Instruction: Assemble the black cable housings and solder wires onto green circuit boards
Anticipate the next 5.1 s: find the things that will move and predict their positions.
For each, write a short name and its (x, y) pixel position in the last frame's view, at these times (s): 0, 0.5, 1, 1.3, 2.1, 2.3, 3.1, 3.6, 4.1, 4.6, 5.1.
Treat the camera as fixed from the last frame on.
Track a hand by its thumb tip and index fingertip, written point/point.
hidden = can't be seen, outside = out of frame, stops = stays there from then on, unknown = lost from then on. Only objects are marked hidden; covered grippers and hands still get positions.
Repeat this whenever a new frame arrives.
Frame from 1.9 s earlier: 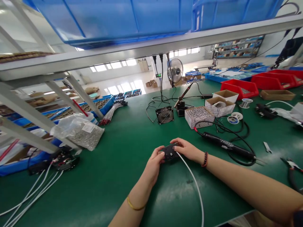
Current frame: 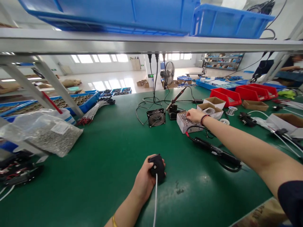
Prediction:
black housing with white cable: (157, 168) (158, 167) (160, 169) (163, 171) (160, 168) (161, 168) (162, 172) (159, 168) (157, 165) (153, 161) (150, 161)
small silver screw: hidden (173, 137) (159, 163) hidden hidden hidden hidden hidden hidden hidden hidden
small silver screw: hidden hidden hidden hidden hidden (175, 131) (158, 163) hidden hidden hidden hidden
small silver screw: hidden hidden hidden hidden hidden hidden hidden hidden hidden (150, 171) (159, 207)
left hand: (154, 162)/(156, 156) (155, 162)/(157, 157) (159, 164)/(160, 159) (161, 166)/(162, 160) (158, 163)/(160, 158) (158, 164)/(160, 158) (159, 166)/(161, 160) (156, 163)/(159, 157) (154, 161)/(156, 155) (151, 160)/(152, 155) (145, 158)/(147, 153)
right hand: (184, 118)/(186, 117) (172, 137)/(173, 137) (160, 162)/(160, 163) (167, 145)/(168, 140) (178, 116)/(179, 116) (171, 131)/(174, 132) (158, 164)/(157, 163) (177, 115)/(177, 115) (178, 117)/(178, 116) (157, 168)/(156, 169) (178, 193)/(173, 185)

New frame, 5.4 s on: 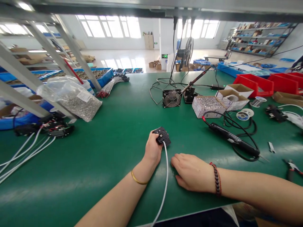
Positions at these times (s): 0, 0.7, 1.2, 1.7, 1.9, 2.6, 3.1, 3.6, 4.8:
small silver screw: (173, 174) hidden hidden (168, 139) (167, 140) hidden hidden hidden hidden
right hand: (176, 177)/(175, 170) (173, 170)/(171, 163) (173, 160)/(170, 159) (168, 140)/(168, 141) (167, 141)/(168, 142) (199, 95)/(199, 93) (198, 96)/(199, 93) (170, 141)/(171, 142) (166, 143)/(167, 143)

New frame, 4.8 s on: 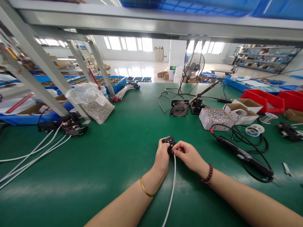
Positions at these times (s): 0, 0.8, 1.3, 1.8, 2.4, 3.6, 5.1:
black housing with white cable: (169, 145) (176, 157) (184, 184) (189, 186) (191, 189) (190, 188) (193, 193)
black electric screwdriver: (245, 156) (241, 157) (257, 143) (295, 212) (272, 202) (264, 203) (278, 189)
left hand: (168, 143)/(168, 140) (174, 152)/(176, 146) (183, 176)/(181, 161) (188, 180)/(183, 168) (187, 183)/(185, 171) (188, 184)/(186, 169) (207, 203)/(190, 171)
right hand: (173, 152)/(173, 152) (219, 149)/(218, 138) (240, 143)/(238, 128) outside outside/(300, 204) outside outside

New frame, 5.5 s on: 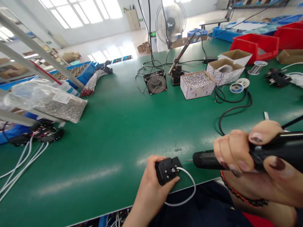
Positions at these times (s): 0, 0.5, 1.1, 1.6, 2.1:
black housing with white cable: (169, 170) (171, 176) stops
black electric screwdriver: (251, 156) (236, 165) (227, 164) (236, 172) (233, 171)
left hand: (173, 174)/(164, 161) (174, 181)/(168, 166) stops
right hand: (277, 161)/(266, 149) (245, 171)/(239, 160) (234, 170)/(239, 165) (263, 184)/(252, 172) (262, 180)/(249, 175)

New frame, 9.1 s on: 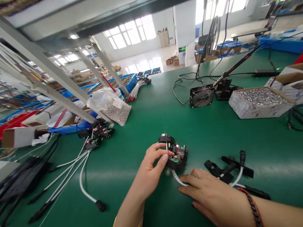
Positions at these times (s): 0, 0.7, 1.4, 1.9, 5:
bunch of open black housings with circuit boards and white cables: (173, 153) (171, 160) (173, 159) (175, 160) (193, 164)
left hand: (167, 155)/(173, 156) (180, 198)/(185, 200) (177, 158)/(175, 164) (170, 152)/(167, 154) unknown
right hand: (195, 206)/(178, 195) outside/(193, 207) (217, 204)/(204, 200) (220, 204)/(206, 200) outside

